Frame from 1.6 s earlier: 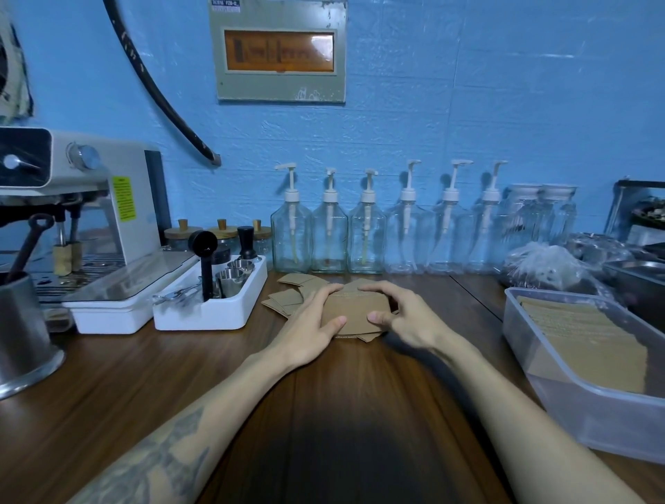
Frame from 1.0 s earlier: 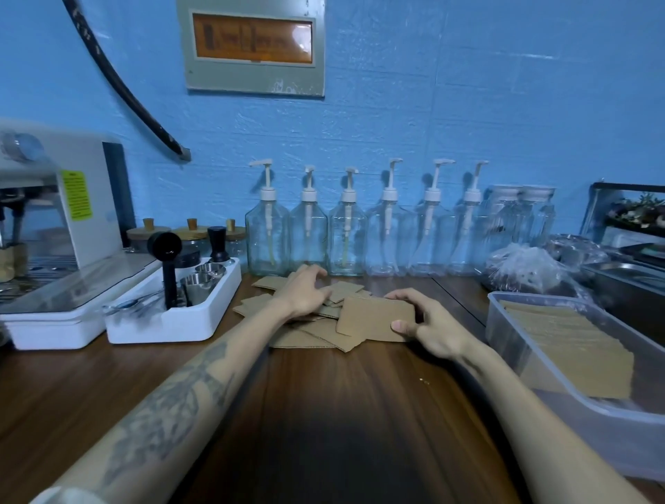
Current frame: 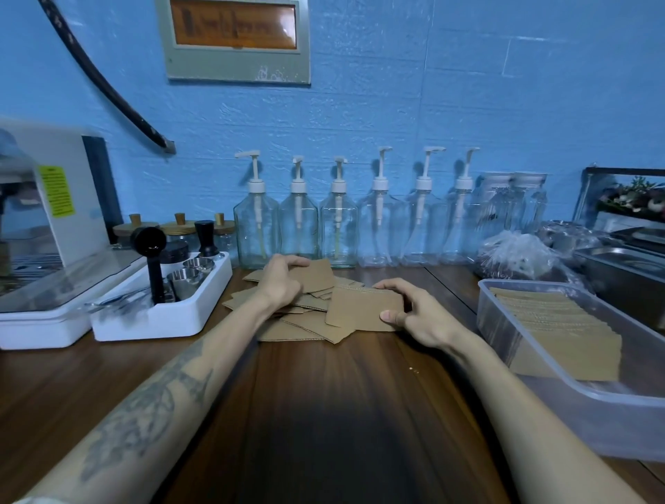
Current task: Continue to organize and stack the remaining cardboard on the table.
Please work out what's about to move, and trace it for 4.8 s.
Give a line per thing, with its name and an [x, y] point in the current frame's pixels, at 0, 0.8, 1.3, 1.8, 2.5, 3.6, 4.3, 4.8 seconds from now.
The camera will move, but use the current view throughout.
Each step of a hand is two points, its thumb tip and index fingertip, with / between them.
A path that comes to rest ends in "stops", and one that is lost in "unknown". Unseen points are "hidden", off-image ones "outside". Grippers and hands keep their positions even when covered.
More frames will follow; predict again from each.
thick stack of brown cardboard sleeves: [365, 310] [365, 308] [356, 315] [342, 317] [356, 311] stops
brown cardboard sleeve: [311, 276] [289, 271] [331, 317] hidden hidden hidden hidden hidden
brown cardboard sleeve: hidden hidden hidden hidden hidden [299, 297] [278, 295] [270, 292]
left hand: [297, 286]/[306, 262] [268, 276]/[268, 258] [328, 311]/[309, 288] [329, 313]/[328, 284] [296, 301]/[286, 282] [308, 293]/[289, 280] [272, 297]/[268, 283] [261, 285]/[241, 263]
right hand: [383, 314]/[375, 288] [388, 316]/[376, 288] [378, 325]/[357, 291] [349, 325]/[348, 293] [371, 321]/[369, 293] stops

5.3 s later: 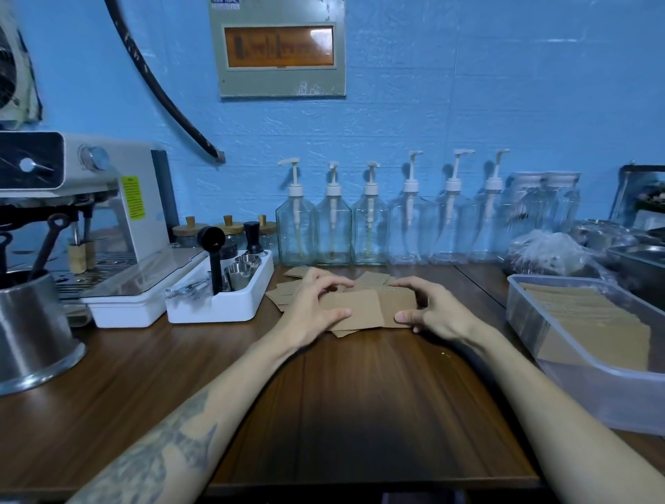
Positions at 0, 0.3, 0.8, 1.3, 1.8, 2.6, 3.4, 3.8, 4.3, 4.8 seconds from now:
thick stack of brown cardboard sleeves: [390, 307] [366, 309] [368, 305] [397, 302] [395, 303] [396, 302] [389, 304] [383, 303] [372, 310] [371, 311]
brown cardboard sleeve: hidden hidden hidden [343, 320] [352, 320] [345, 322] [335, 302] [369, 313] hidden hidden
left hand: [352, 313]/[352, 284] [365, 314]/[357, 269] [364, 314]/[353, 270] [347, 324]/[326, 298] [347, 314]/[347, 303] [348, 329]/[339, 306] [341, 287]/[329, 263] [355, 306]/[365, 277] [369, 310]/[363, 268] [367, 310]/[357, 274]
right hand: [395, 317]/[388, 287] [397, 329]/[375, 286] [381, 311]/[378, 283] [410, 310]/[410, 283] [410, 310]/[407, 283] [408, 308]/[406, 281] [401, 310]/[398, 282] [403, 318]/[393, 287] [404, 325]/[378, 289] [377, 318]/[374, 287]

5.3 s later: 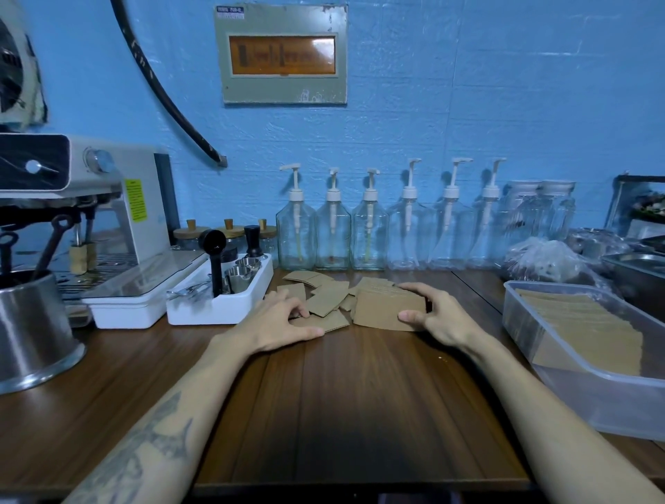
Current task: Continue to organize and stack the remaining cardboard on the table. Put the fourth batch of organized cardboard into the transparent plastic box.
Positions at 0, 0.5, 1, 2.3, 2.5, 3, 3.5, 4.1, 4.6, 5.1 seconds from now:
thick stack of brown cardboard sleeves: [389, 309] [393, 308] [392, 307] [362, 315] [361, 313] [361, 315] [358, 316] [451, 284] [626, 301] [568, 339]
brown cardboard sleeve: [322, 322] [330, 331] [341, 323] [362, 323] hidden hidden hidden hidden hidden hidden
left hand: [323, 329]/[307, 317] [333, 345]/[325, 319] [331, 328]/[334, 294] [365, 324]/[343, 271] [360, 324]/[346, 279] [355, 322]/[352, 292] [357, 324]/[350, 290] [403, 334]/[391, 304] [562, 331]/[579, 338] [502, 317]/[508, 345]
right hand: [400, 315]/[398, 285] [404, 314]/[402, 286] [399, 316]/[398, 286] [396, 336]/[370, 294] [390, 326]/[369, 286] [367, 322]/[368, 297] [358, 320]/[361, 294] [455, 288]/[458, 260] [635, 305]/[641, 276] [573, 345]/[574, 312]

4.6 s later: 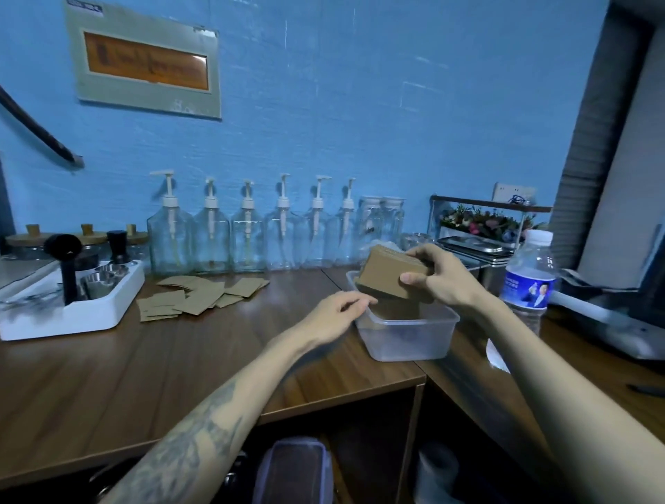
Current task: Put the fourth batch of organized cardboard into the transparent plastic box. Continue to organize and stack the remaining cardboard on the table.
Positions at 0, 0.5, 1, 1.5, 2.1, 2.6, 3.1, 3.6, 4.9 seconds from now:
thick stack of brown cardboard sleeves: [394, 274] [368, 304] [342, 307] [351, 311] stops
thin stack of brown cardboard sleeves: [201, 298] [201, 298] [201, 298] [201, 298] [201, 298] [201, 298] [201, 298] [206, 299] [235, 280]
transparent plastic box: [403, 320] [403, 320] [353, 319] [357, 313] stops
left hand: [365, 299]/[376, 303] [330, 294]/[333, 313] [312, 291]/[311, 285] [300, 290]/[305, 293] [191, 295]/[191, 289] [193, 299]/[187, 287] [209, 308]/[195, 291] [195, 317]/[205, 285] [215, 304]/[189, 295]
right hand: [402, 277]/[406, 259] [374, 308]/[376, 287] [347, 314]/[347, 290] [334, 293]/[343, 269] [225, 297]/[227, 275] [218, 308]/[228, 285] [215, 309]/[227, 286] [221, 303]/[231, 274] [251, 284]/[256, 272]

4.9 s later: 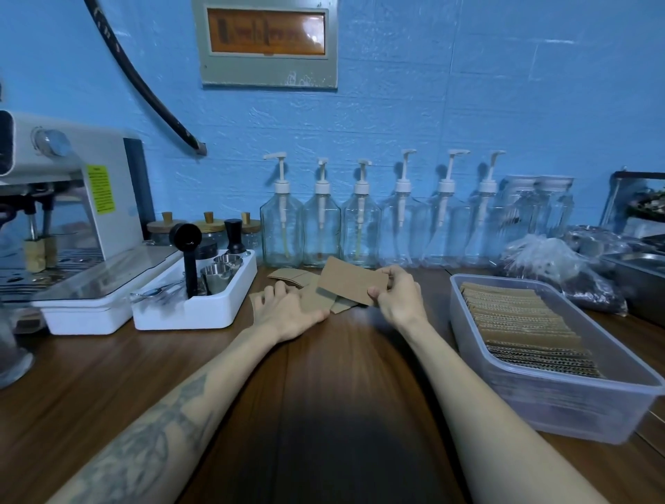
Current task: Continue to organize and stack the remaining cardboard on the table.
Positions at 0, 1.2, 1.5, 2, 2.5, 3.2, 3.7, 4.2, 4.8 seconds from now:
thin stack of brown cardboard sleeves: [352, 282] [355, 257] [339, 290] [326, 308] [341, 300] [350, 300] [353, 299] [355, 297] [322, 306]
brown cardboard sleeve: [315, 300] [323, 309] [328, 308] hidden hidden hidden hidden hidden hidden
brown cardboard sleeve: hidden hidden hidden hidden [287, 301] [297, 301] [298, 300] [277, 267] [316, 309]
left hand: [328, 309]/[299, 293] [292, 303]/[294, 294] [308, 311]/[294, 292] [316, 308]/[311, 290] [288, 307]/[277, 283] [292, 314]/[279, 289] [295, 322]/[282, 287] [267, 277]/[259, 267] [310, 309]/[309, 282]
right hand: [370, 288]/[376, 273] [377, 269]/[375, 251] [365, 288]/[343, 280] [344, 305]/[335, 287] [362, 301]/[356, 285] [372, 302]/[365, 286] [376, 301]/[371, 284] [378, 301]/[372, 284] [346, 317]/[330, 284]

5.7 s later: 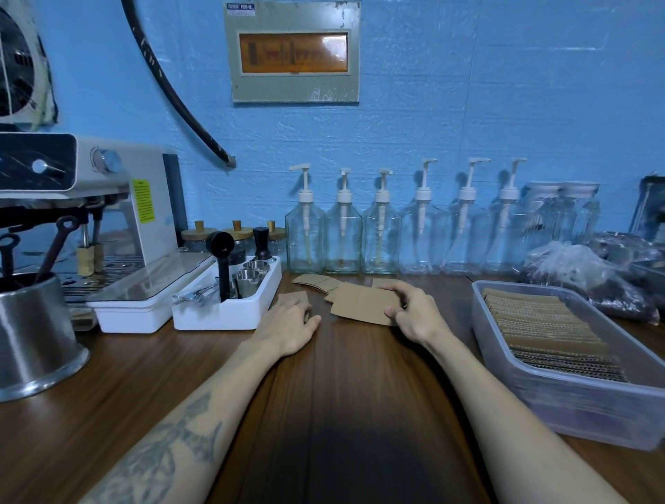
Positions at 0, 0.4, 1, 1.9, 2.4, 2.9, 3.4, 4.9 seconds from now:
thin stack of brown cardboard sleeves: [365, 304] [367, 304] [371, 302] [348, 311] [349, 313] [384, 299] [403, 292] [366, 308]
brown cardboard sleeve: [294, 301] [307, 307] [309, 303] [343, 314] hidden hidden hidden hidden
brown cardboard sleeve: [331, 296] [331, 296] [331, 296] [331, 296] [331, 296] [331, 296] [379, 301] [321, 300]
left hand: [317, 313]/[310, 307] [315, 313]/[295, 301] [311, 324]/[300, 289] [343, 312]/[327, 272] [344, 312]/[337, 299] [361, 320]/[330, 289] [374, 311]/[360, 283] [326, 288]/[320, 272]
right hand: [388, 310]/[380, 289] [389, 310]/[379, 288] [395, 307]/[387, 284] [375, 327]/[354, 290] [365, 314]/[354, 295] [407, 304]/[398, 284] [427, 297]/[419, 277] [384, 310]/[378, 293]

